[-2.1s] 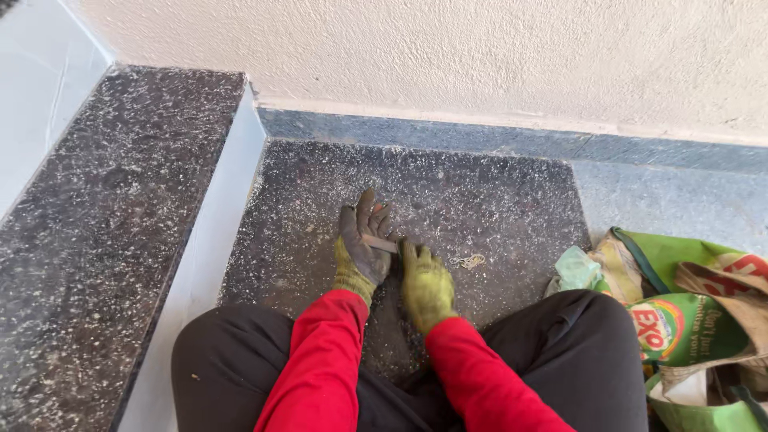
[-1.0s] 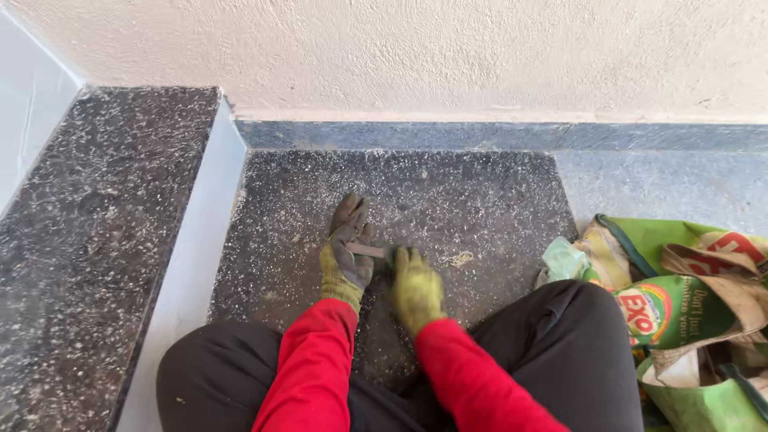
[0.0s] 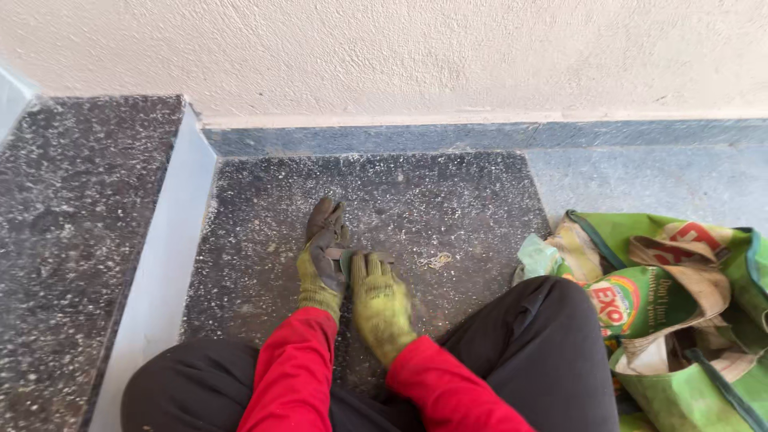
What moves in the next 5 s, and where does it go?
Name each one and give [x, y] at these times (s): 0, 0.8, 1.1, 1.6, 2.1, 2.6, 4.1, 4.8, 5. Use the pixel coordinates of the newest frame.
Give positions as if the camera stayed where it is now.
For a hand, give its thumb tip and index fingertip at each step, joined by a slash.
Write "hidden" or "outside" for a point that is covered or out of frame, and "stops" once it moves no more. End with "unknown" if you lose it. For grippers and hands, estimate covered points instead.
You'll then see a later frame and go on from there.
flat metal blade: [338, 254] [336, 253] [339, 254] [340, 256] [346, 257] [345, 258] [354, 265] [352, 228] [371, 228]
green abrasive disc: [349, 262] [346, 258] [342, 263] [352, 249] [359, 257] [361, 264] [415, 239] [430, 211] [440, 207]
left hand: [335, 229]/[325, 202] [290, 221]/[325, 197] [319, 212]/[328, 197] [285, 223]/[329, 200] [314, 216]/[323, 207] [328, 223]/[323, 202] [304, 224]/[293, 211] [292, 198]/[305, 188] [326, 210]/[338, 202]
right hand: [395, 273]/[391, 250] [371, 290]/[362, 262] [377, 295]/[353, 249] [381, 287]/[364, 241] [377, 283]/[371, 243] [386, 285]/[374, 256] [419, 255]/[423, 246] [424, 231]/[412, 223] [435, 225]/[423, 219]

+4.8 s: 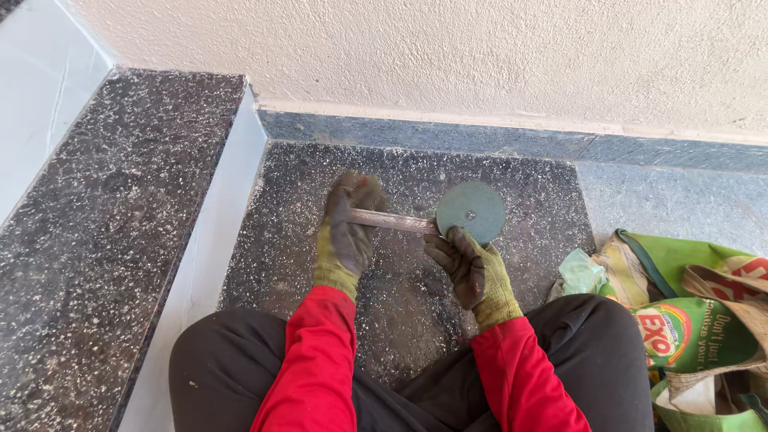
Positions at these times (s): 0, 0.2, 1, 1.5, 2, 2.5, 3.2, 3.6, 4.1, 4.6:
flat metal blade: [392, 221] [410, 223] [396, 267] [387, 245] [379, 222] [395, 227] [373, 241] [397, 232] [406, 228] [396, 241]
green abrasive disc: [470, 214] [481, 211] [416, 233] [457, 218] [435, 245] [383, 242] [389, 245] [398, 245] [408, 245] [418, 245]
left hand: [341, 184]/[352, 177] [371, 199]/[382, 194] [386, 214]/[399, 215] [385, 219]/[398, 209] [367, 212]/[364, 212] [367, 207]/[388, 215] [351, 212]/[381, 199] [342, 211]/[375, 200] [349, 220]/[377, 217] [374, 243]/[366, 241]
right hand: [463, 233]/[450, 224] [474, 228]/[461, 221] [421, 247]/[411, 232] [459, 233]/[463, 220] [442, 251]/[454, 238] [396, 265]/[390, 233] [403, 252]/[390, 223] [401, 267]/[372, 228] [398, 268]/[373, 239] [441, 262]/[412, 229]

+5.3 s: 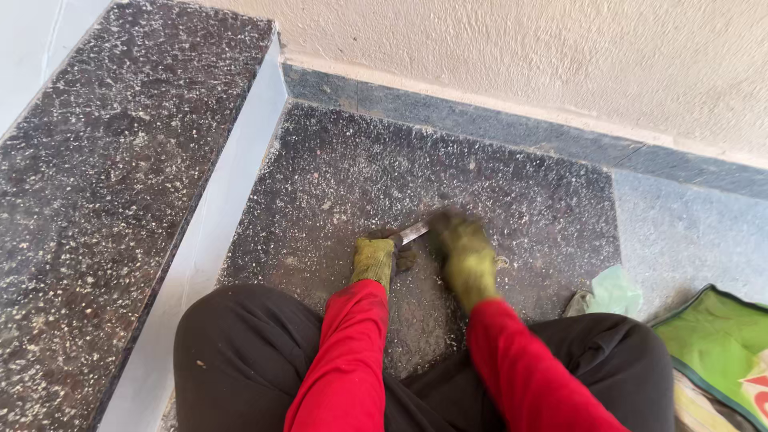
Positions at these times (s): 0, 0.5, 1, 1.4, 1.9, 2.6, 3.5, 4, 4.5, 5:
green abrasive disc: [437, 230] hidden hidden hidden hidden [429, 234] [377, 228] [349, 214] [333, 245] [340, 245]
left hand: [401, 236]/[400, 233] [404, 233]/[402, 231] [398, 232]/[400, 229] [405, 233]/[405, 236] [403, 230]/[404, 235] [414, 185]/[405, 185] [364, 184]/[361, 184] [334, 183]/[322, 176] [314, 209]/[292, 203] [318, 212]/[316, 199]
right hand: [471, 253]/[437, 214] [453, 240]/[429, 213] [436, 251]/[418, 219] [467, 238]/[448, 205] [457, 239]/[432, 218] [439, 253]/[435, 213] [378, 234]/[377, 216] [343, 215]/[348, 209] [345, 253]/[338, 224] [344, 261]/[333, 217]

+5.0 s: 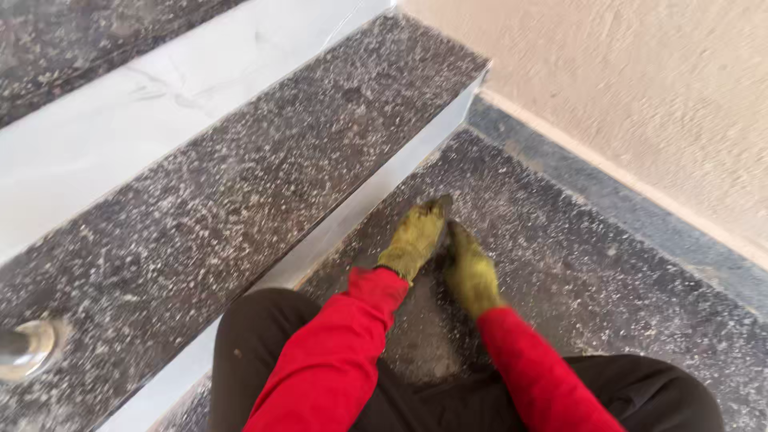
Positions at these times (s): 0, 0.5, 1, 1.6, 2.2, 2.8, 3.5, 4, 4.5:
flat metal blade: hidden hidden hidden hidden [411, 231] [415, 243] [420, 262] hidden hidden
green abrasive disc: [446, 240] [429, 241] [425, 243] [410, 248] [422, 254] [432, 246] [441, 270] [441, 274] [447, 272]
left hand: [435, 213]/[438, 204] [416, 188]/[415, 206] [415, 208]/[410, 205] [390, 223]/[390, 214] [395, 223]/[392, 220] [419, 220]/[422, 237] [415, 243]/[410, 243] [452, 212]/[450, 208] [452, 211]/[457, 210]
right hand: [444, 253]/[450, 216] [431, 253]/[431, 212] [427, 249]/[430, 219] [438, 263]/[427, 230] [446, 268]/[433, 228] [438, 261]/[432, 222] [449, 296]/[440, 252] [432, 275]/[438, 257] [437, 273]/[443, 242]

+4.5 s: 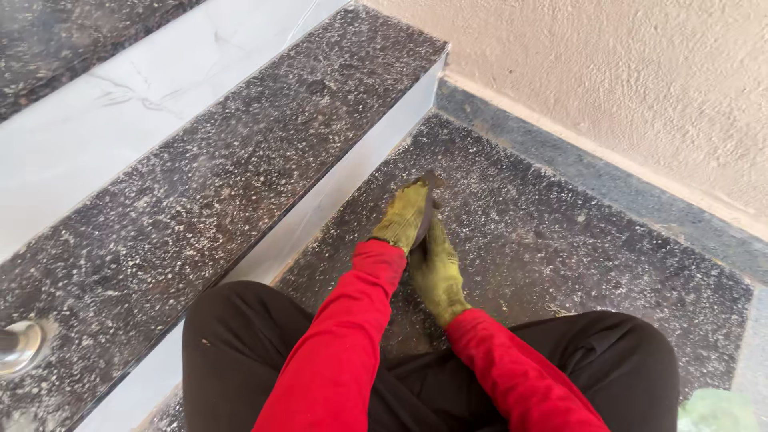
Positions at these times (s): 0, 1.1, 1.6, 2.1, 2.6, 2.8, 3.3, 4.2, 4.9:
green abrasive disc: [425, 244] [411, 246] hidden hidden hidden [422, 219] [455, 189] [426, 247] [445, 236]
left hand: [429, 187]/[435, 187] [418, 193]/[424, 192] [422, 196]/[423, 192] [421, 198]/[422, 194] [422, 196]/[422, 190] [419, 187]/[420, 181] [401, 219]/[402, 215] [410, 246]/[404, 241] [464, 180]/[451, 183]
right hand: [416, 245]/[420, 216] [405, 261]/[421, 225] [413, 238]/[412, 225] [411, 245]/[411, 220] [410, 241]/[417, 214] [418, 234]/[421, 201] [454, 197]/[456, 204] [430, 261]/[422, 240] [430, 241]/[434, 227]

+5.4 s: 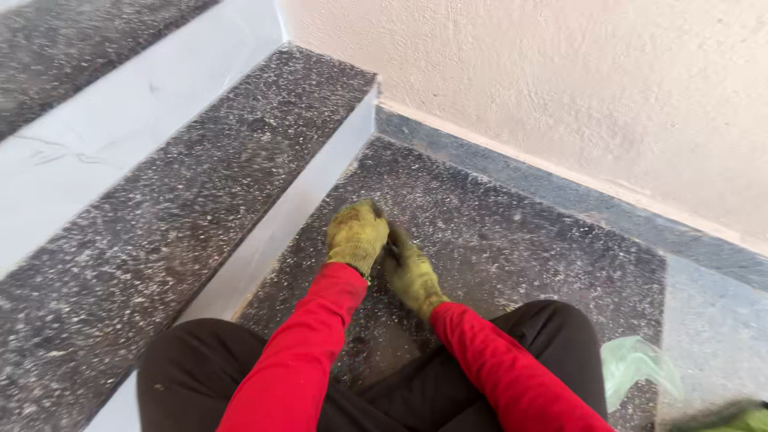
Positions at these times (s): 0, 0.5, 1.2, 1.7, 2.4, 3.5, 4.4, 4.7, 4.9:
flat metal blade: hidden hidden [341, 80] hidden hidden [340, 242] [356, 247] hidden hidden
green abrasive disc: [392, 246] [377, 252] [521, 75] [413, 214] [377, 250] [355, 264] [372, 258] [368, 253] [385, 247]
left hand: [381, 215]/[374, 214] [359, 215]/[359, 225] [308, 120]/[315, 84] [354, 216]/[345, 217] [363, 203]/[351, 205] [324, 212]/[349, 239] [335, 234]/[341, 238] [356, 203]/[347, 205] [375, 196]/[378, 199]
right hand: [386, 255]/[391, 224] [380, 264]/[377, 236] [513, 91]/[492, 64] [420, 229]/[418, 216] [380, 259]/[375, 233] [367, 272]/[353, 242] [383, 268]/[367, 236] [374, 265]/[367, 234] [380, 255]/[379, 227]

